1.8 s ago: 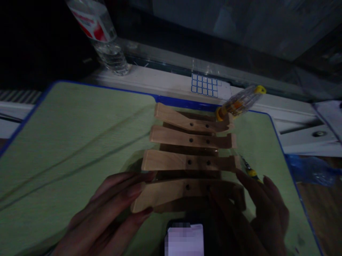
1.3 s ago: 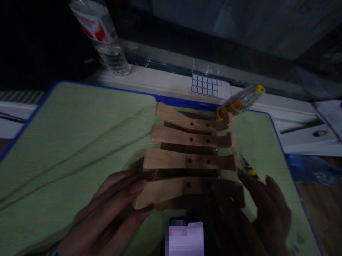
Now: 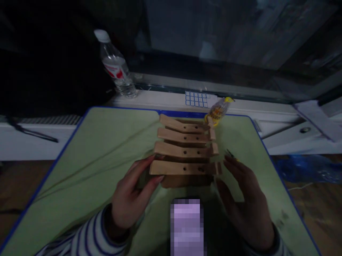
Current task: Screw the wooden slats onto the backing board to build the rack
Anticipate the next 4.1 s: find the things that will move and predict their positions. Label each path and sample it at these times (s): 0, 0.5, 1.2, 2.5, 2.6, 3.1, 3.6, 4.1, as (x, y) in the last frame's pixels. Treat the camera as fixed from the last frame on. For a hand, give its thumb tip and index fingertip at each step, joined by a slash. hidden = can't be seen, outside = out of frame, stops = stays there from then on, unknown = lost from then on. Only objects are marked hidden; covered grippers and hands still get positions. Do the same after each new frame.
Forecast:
yellow and black screwdriver: (233, 157) (233, 157) (233, 157) (233, 157) (233, 157) (240, 166) (262, 164) (296, 169)
left hand: (159, 177)/(154, 158) (165, 171)/(155, 149) (165, 169)/(159, 149) (165, 170)/(157, 150) (166, 170)/(157, 149) (158, 172)/(145, 151) (171, 185)/(175, 177) (163, 176)/(158, 162)
right hand: (220, 183)/(223, 163) (215, 176)/(219, 158) (216, 173)/(217, 158) (218, 176)/(222, 160) (226, 178)/(232, 162) (245, 181)/(249, 172) (266, 177)/(271, 168) (321, 180)/(341, 158)

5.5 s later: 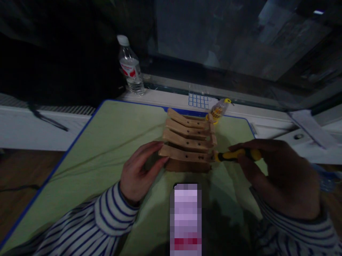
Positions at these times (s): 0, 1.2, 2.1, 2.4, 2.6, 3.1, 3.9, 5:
yellow and black screwdriver: (234, 155) (228, 156) (228, 157) (227, 157) (227, 158) (226, 158) (225, 158) (223, 155)
right hand: (240, 161)/(244, 149) (232, 162)/(238, 149) (232, 165)/(238, 150) (232, 164)/(237, 149) (231, 166)/(237, 151) (232, 166)/(237, 150) (234, 165)/(231, 151) (231, 160)/(229, 145)

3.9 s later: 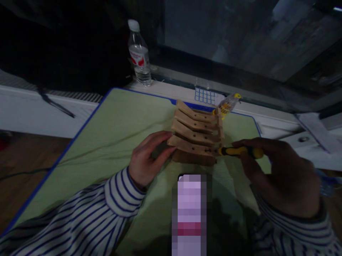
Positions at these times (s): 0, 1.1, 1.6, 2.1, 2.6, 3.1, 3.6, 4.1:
yellow and black screwdriver: (236, 151) (234, 147) (234, 151) (232, 147) (230, 140) stops
right hand: (244, 158)/(242, 144) (241, 154)/(240, 139) (242, 159)/(236, 142) (236, 154)/(236, 138) (232, 144)/(232, 129) (233, 145)/(233, 130) (227, 148)/(223, 126) (231, 146)/(225, 127)

